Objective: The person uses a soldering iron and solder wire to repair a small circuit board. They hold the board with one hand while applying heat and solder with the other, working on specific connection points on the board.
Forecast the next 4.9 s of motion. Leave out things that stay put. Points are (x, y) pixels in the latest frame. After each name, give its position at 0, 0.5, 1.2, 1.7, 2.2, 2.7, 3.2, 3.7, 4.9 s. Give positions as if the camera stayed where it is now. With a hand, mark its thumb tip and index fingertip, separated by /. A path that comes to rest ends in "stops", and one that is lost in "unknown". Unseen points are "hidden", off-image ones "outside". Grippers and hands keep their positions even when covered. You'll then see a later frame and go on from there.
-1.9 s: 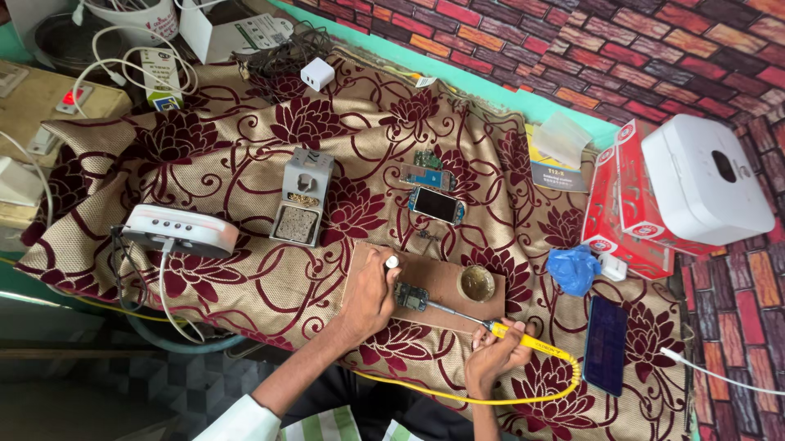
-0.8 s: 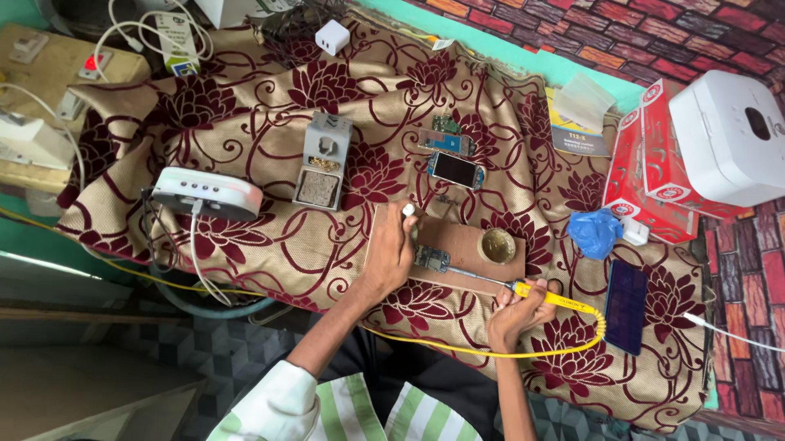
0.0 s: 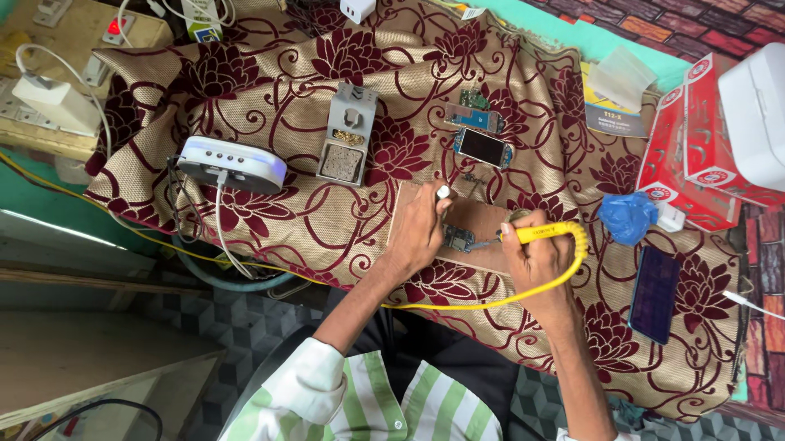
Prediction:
yellow soldering iron: (520, 235) (523, 235) (545, 253) (545, 257) (542, 282) (544, 282) (537, 285) (534, 284) (522, 260)
right hand: (505, 226)/(515, 235) (512, 230)/(522, 232) (537, 239)/(539, 259) (529, 250)/(536, 269) (564, 275)/(550, 294) (563, 282)/(561, 276) (557, 283)/(551, 275) (553, 282)/(534, 293) (512, 247)/(512, 254)

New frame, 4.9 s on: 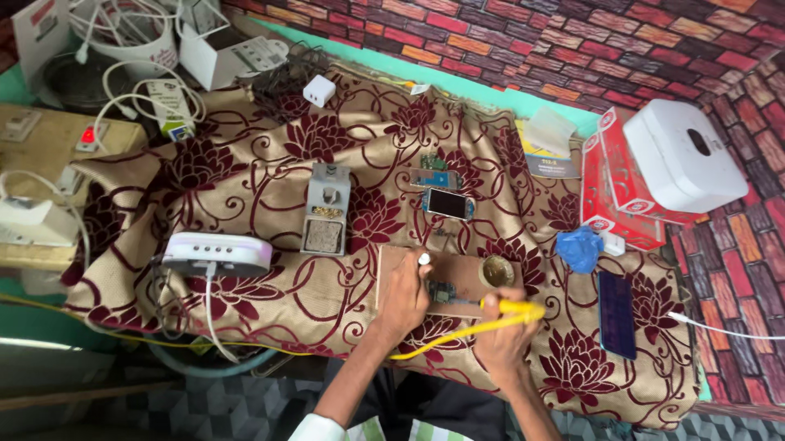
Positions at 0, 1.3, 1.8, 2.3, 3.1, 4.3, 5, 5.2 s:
yellow soldering iron: (500, 306) (511, 319) (522, 319) (515, 313) (517, 313) (518, 312) (512, 321) (513, 319)
white-capped solder wire tube: (424, 262) (411, 264) (419, 269) (415, 266) (411, 270) stops
left hand: (424, 263)/(428, 256) (413, 267)/(418, 262) (419, 275)/(422, 261) (419, 267)/(421, 256) (418, 271)/(422, 265) (403, 281)/(413, 258) stops
right hand: (490, 296)/(490, 302) (533, 313)/(517, 317) (550, 322)/(529, 319) (538, 311)/(520, 311) (543, 306)/(523, 307) (545, 311)/(523, 310) (541, 317)/(520, 317) (541, 318)/(520, 318)

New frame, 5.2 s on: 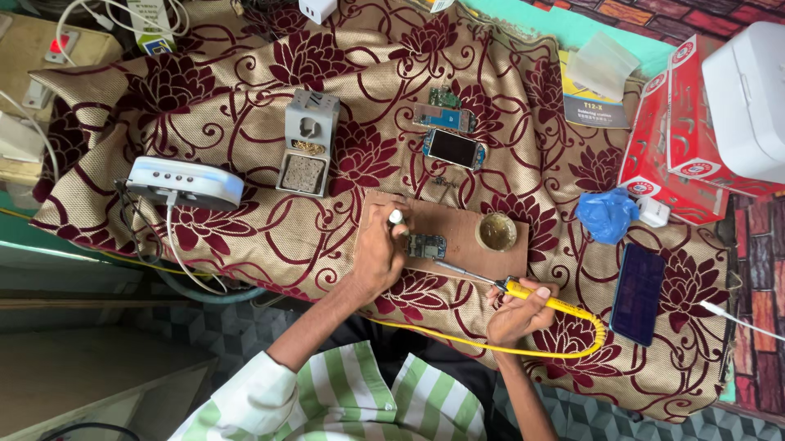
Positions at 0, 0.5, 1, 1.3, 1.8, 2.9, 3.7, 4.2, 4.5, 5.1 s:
yellow soldering iron: (513, 288) (514, 288) (513, 285) (511, 285) (530, 279) (515, 284) (519, 280) (554, 284) (570, 282) (549, 281)
left hand: (389, 233)/(405, 211) (387, 236)/(407, 223) (387, 236)/(407, 216) (388, 236)/(406, 220) (389, 231)/(408, 219) (396, 229)/(411, 211) (392, 232)/(405, 219) (393, 227)/(409, 219) (403, 225)/(409, 219) (408, 226)/(411, 216)
right hand: (545, 292)/(522, 287) (546, 290)/(524, 284) (544, 288)/(522, 282) (540, 286)/(519, 283) (565, 283)/(538, 275) (542, 287)/(522, 283) (550, 279)/(528, 277) (591, 299)/(565, 283) (591, 305)/(584, 283) (554, 307)/(563, 285)

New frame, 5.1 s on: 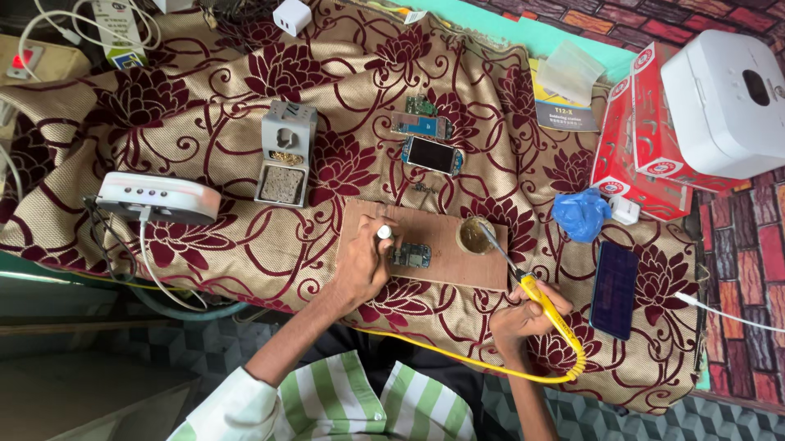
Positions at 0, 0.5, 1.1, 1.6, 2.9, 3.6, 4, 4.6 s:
yellow soldering iron: (529, 284) (524, 282) (534, 287) (503, 302) (496, 304) (493, 305) (476, 306) (468, 290)
left hand: (389, 236)/(391, 227) (388, 240)/(391, 224) (385, 234)/(391, 227) (382, 236)/(391, 232) (379, 236)/(390, 220) (385, 241)/(393, 208) stops
right hand: (535, 310)/(543, 287) (531, 301)/(536, 282) (544, 315)/(546, 291) (533, 316)/(516, 304) (524, 312)/(507, 303) (516, 306)/(507, 306) (481, 293)/(483, 312) (468, 267)/(471, 301)

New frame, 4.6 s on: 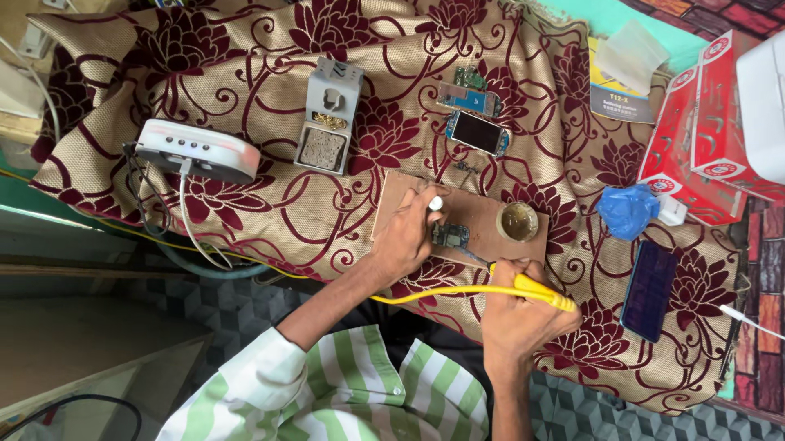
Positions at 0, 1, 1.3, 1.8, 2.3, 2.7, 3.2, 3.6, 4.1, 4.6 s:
yellow soldering iron: (513, 279) (506, 326) (541, 305) (530, 292) (548, 306) (599, 280) (577, 284) (575, 291) (577, 287) (574, 282)
right hand: (516, 256)/(515, 291) (519, 328)/(516, 332) (560, 311)/(543, 317) (545, 296)/(536, 296) (582, 314)/(560, 313) (598, 303)/(608, 288) (592, 319)/(596, 290) (600, 325)/(593, 300) (614, 322)/(602, 293) (610, 315)/(595, 292)

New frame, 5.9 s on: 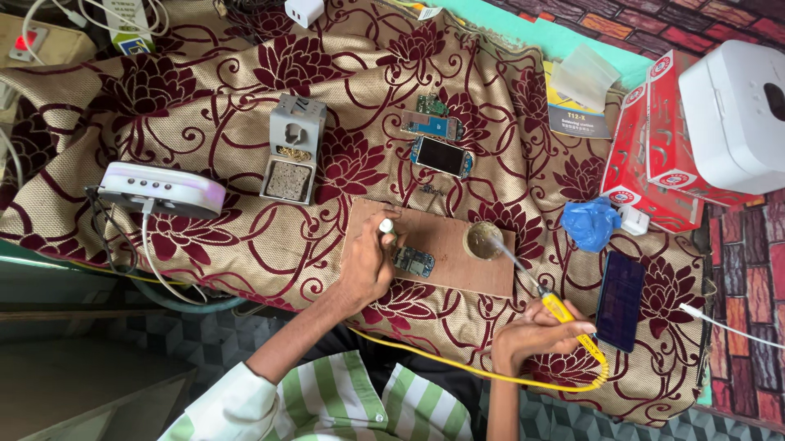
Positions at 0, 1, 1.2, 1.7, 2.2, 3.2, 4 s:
yellow soldering iron: (552, 303) (503, 315) (500, 314) (505, 311) stops
right hand: (594, 330)/(562, 308) (549, 319)/(515, 317) (549, 318)/(515, 315) (549, 318)/(520, 311) (525, 313)/(517, 310) (545, 311)/(518, 308) (551, 317)/(514, 314)

